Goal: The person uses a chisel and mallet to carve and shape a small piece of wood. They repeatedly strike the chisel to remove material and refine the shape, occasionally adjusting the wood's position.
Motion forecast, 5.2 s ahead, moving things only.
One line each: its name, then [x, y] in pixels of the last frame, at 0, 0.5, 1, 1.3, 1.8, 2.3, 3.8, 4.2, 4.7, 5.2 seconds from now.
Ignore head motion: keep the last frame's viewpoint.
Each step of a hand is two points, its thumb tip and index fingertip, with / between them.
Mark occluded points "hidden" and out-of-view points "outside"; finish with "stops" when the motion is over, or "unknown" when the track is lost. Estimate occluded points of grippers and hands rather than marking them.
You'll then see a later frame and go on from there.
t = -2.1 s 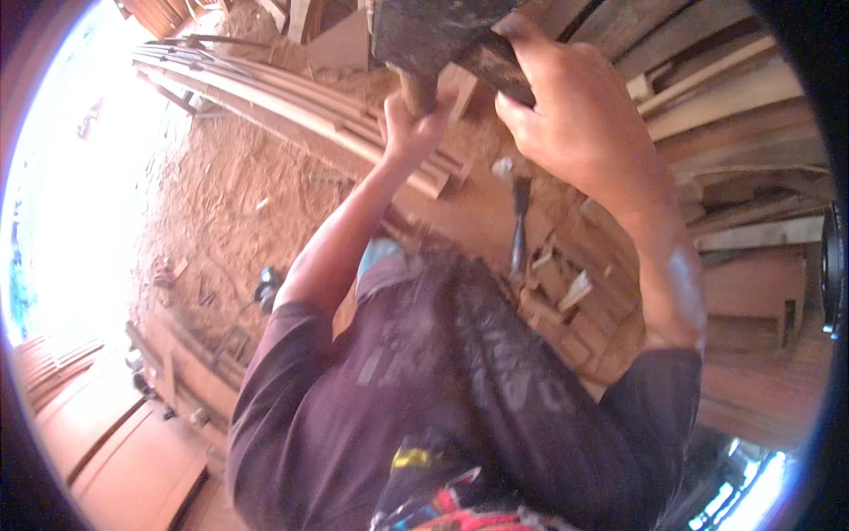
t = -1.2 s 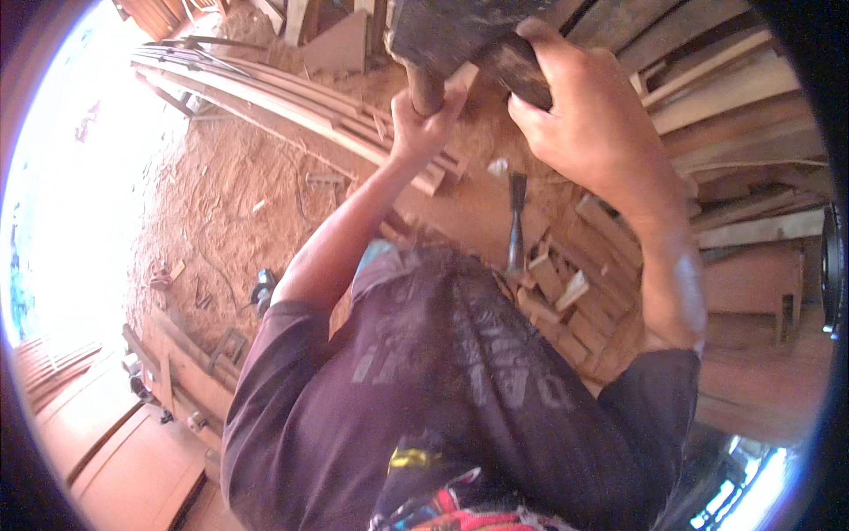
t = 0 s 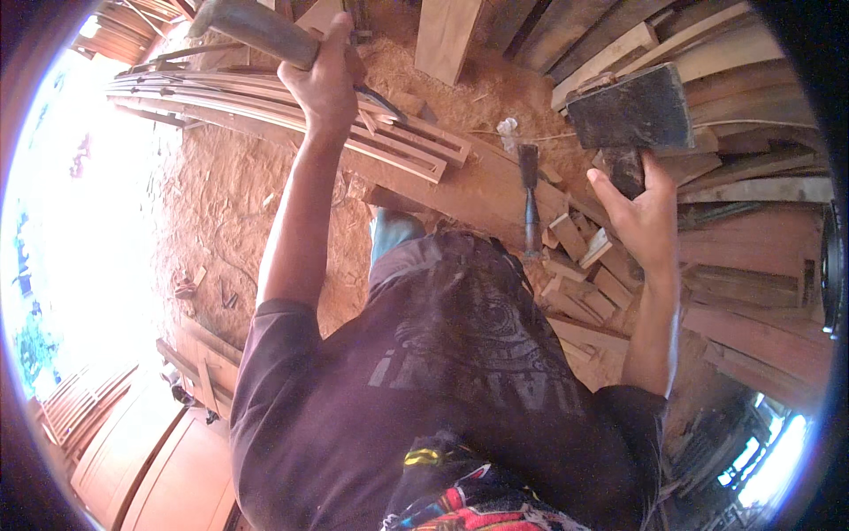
chisel with frayed wooden handle: [295, 46] [276, 59] [355, 62] [374, 75] [283, 58] [323, 79] [357, 50] [360, 82] [414, 95] [426, 92]
dark hatchet used as a mallet: [626, 157] [563, 106] [576, 95] [461, 37] [578, 139] [568, 143] [558, 187] [564, 194] [751, 52] [750, 56]
left hand: [353, 25]/[346, 51] [316, 27]/[314, 58] [380, 49]/[373, 52] [394, 70]/[389, 62] [332, 34]/[327, 62] [365, 45]/[357, 76] [424, 28]/[400, 58] [409, 55]/[384, 86] [446, 70]/[439, 93] [460, 74]/[454, 83]
right hand: [597, 171]/[608, 149] [532, 126]/[544, 98] [539, 103]/[551, 78] [464, 47]/[475, 23] [548, 146]/[558, 130] [540, 151]/[551, 135] [534, 201]/[542, 187] [541, 204]/[549, 194] [571, 21]/[593, 4] [565, 35]/[602, 44]

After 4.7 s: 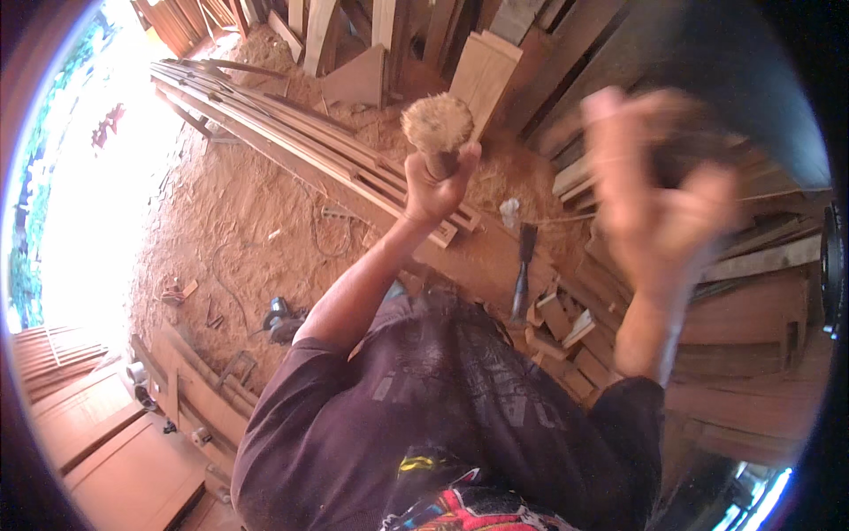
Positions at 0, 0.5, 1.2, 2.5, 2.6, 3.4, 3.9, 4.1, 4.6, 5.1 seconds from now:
chisel with frayed wooden handle: [442, 162] [451, 160] [441, 159] [451, 174] [450, 174] [497, 197] [509, 217] [500, 229] [515, 223] [508, 238]
dark hatchet used as a mallet: [710, 133] [711, 142] [488, 273] [481, 282] stops
left hand: [472, 144]/[462, 163] [482, 150]/[475, 157] [479, 162]/[461, 173] [365, 158]/[350, 147] [367, 160]/[353, 148] [364, 160]/[351, 145] [363, 157]/[350, 146] [363, 156]/[349, 146] [360, 157]/[346, 145] [353, 155]/[338, 145]
right hand: [575, 122]/[593, 110] [570, 133]/[594, 139] [471, 285]/[483, 280] [454, 180]/[472, 179] [457, 176]/[474, 173] [537, 224]/[540, 182] [555, 240]/[565, 214] [536, 258]/[552, 230] [543, 231]/[564, 220] [535, 269]/[540, 243]

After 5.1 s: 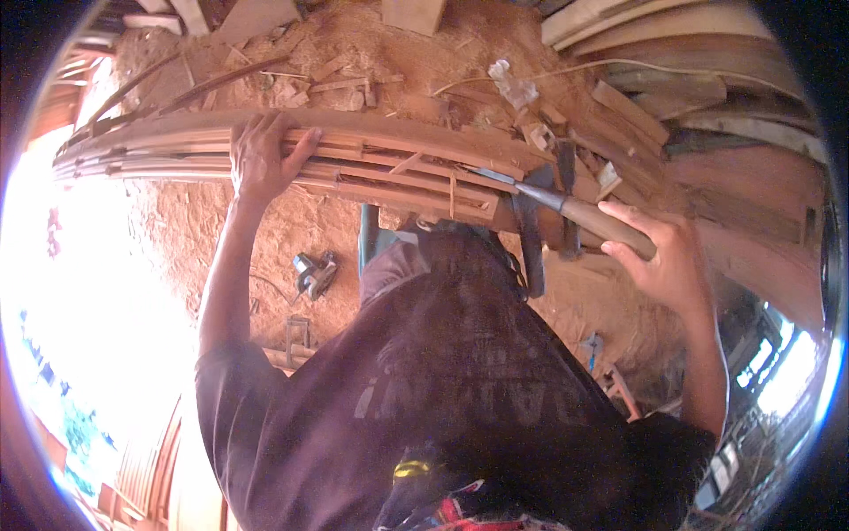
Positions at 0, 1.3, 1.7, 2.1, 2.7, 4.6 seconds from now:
chisel with frayed wooden handle: [564, 206] [590, 229] [594, 238] [557, 216] [531, 193] [375, 208]
dark hatchet used as a mallet: [529, 228] [529, 228] [529, 228] [529, 228] [529, 228] [519, 212]
left hand: [316, 132]/[290, 125] [306, 116]/[287, 116] [302, 117]/[288, 122] [300, 122]/[284, 121] [297, 117]/[285, 115] [419, 144]/[415, 185]
right hand: [602, 251]/[602, 211] [629, 285]/[635, 243] [644, 313]/[643, 266] [614, 281]/[602, 227] [567, 223]/[557, 191] [513, 248]/[529, 219]

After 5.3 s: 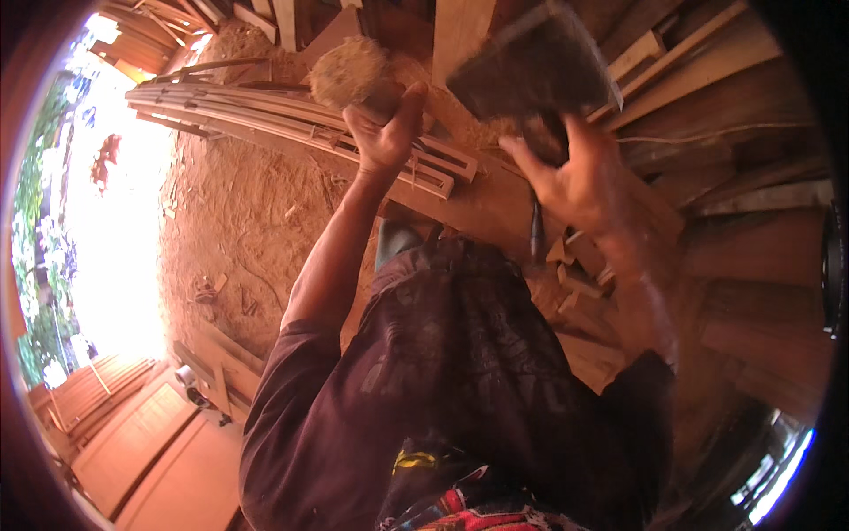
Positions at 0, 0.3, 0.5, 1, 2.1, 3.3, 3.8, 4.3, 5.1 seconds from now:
chisel with frayed wooden handle: [378, 101] [375, 99] [350, 86] [373, 104] [369, 104] [404, 97] [364, 96] [376, 84] [361, 83]
dark hatchet used as a mallet: [544, 117] [413, 55] [458, 45] [565, 20] [547, 96] [450, 57] [556, 127] [532, 63] [786, 126]
left hand: [415, 85]/[408, 114] [419, 83]/[409, 107] [398, 72]/[395, 94] [414, 78]/[411, 107] [417, 79]/[405, 110] [429, 85]/[418, 113] [409, 75]/[397, 105] [425, 74]/[410, 96] [418, 72]/[410, 87]
right hand: [507, 141]/[530, 110] [447, 74]/[449, 36] [487, 85]/[484, 49] [467, 73]/[453, 21] [531, 125]/[538, 85] [489, 99]/[480, 51] [547, 159]/[559, 116] [497, 97]/[507, 50] [647, 51]/[663, 18]

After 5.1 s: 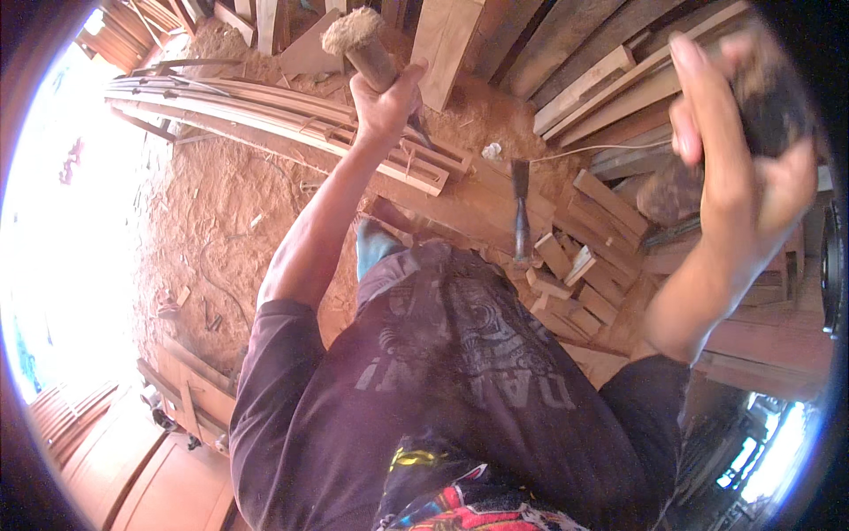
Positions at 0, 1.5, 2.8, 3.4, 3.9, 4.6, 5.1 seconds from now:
chisel with frayed wooden handle: [377, 70] [404, 79] [358, 72] [392, 93] [306, 85] [376, 73] [306, 45]
dark hatchet used as a mallet: [763, 113] outside hidden [504, 208] [490, 229] [441, 173] [441, 173]
left hand: [434, 67]/[424, 79] [431, 66]/[419, 84] [383, 52]/[377, 59] [413, 80]/[401, 66] [350, 66]/[330, 84] [320, 113]/[314, 89] [329, 116]/[316, 103]
right hand: [676, 63]/[686, 43] [564, 3]/outside outside [488, 223]/[493, 218] [473, 242]/[501, 231] [442, 23]/[455, 39] [325, 16]/[327, 19]

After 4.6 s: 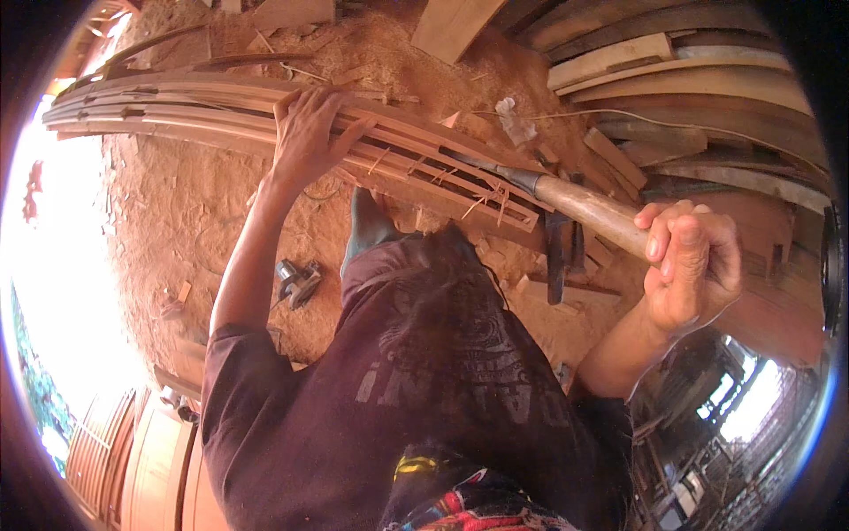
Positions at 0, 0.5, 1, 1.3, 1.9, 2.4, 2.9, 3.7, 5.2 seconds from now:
chisel with frayed wooden handle: [557, 194] [467, 128] [478, 113] [507, 201] [406, 128] [296, 107] [659, 173] [629, 261] [606, 247]
left hand: [369, 122]/[355, 87] [382, 126]/[356, 102] [356, 167]/[358, 100] [355, 165]/[355, 100] [367, 163]/[365, 100] [368, 169]/[357, 120] [362, 162]/[364, 103] [348, 166]/[354, 105] [349, 172]/[357, 107]
right hand: [673, 215]/[671, 232] [501, 77]/[514, 93] [399, 96]/[412, 108] [542, 156]/[523, 170] [321, 96]/[345, 123] [273, 131]/[315, 129] [816, 202]/[753, 149] [729, 320]/[722, 293] [639, 278]/[647, 256]

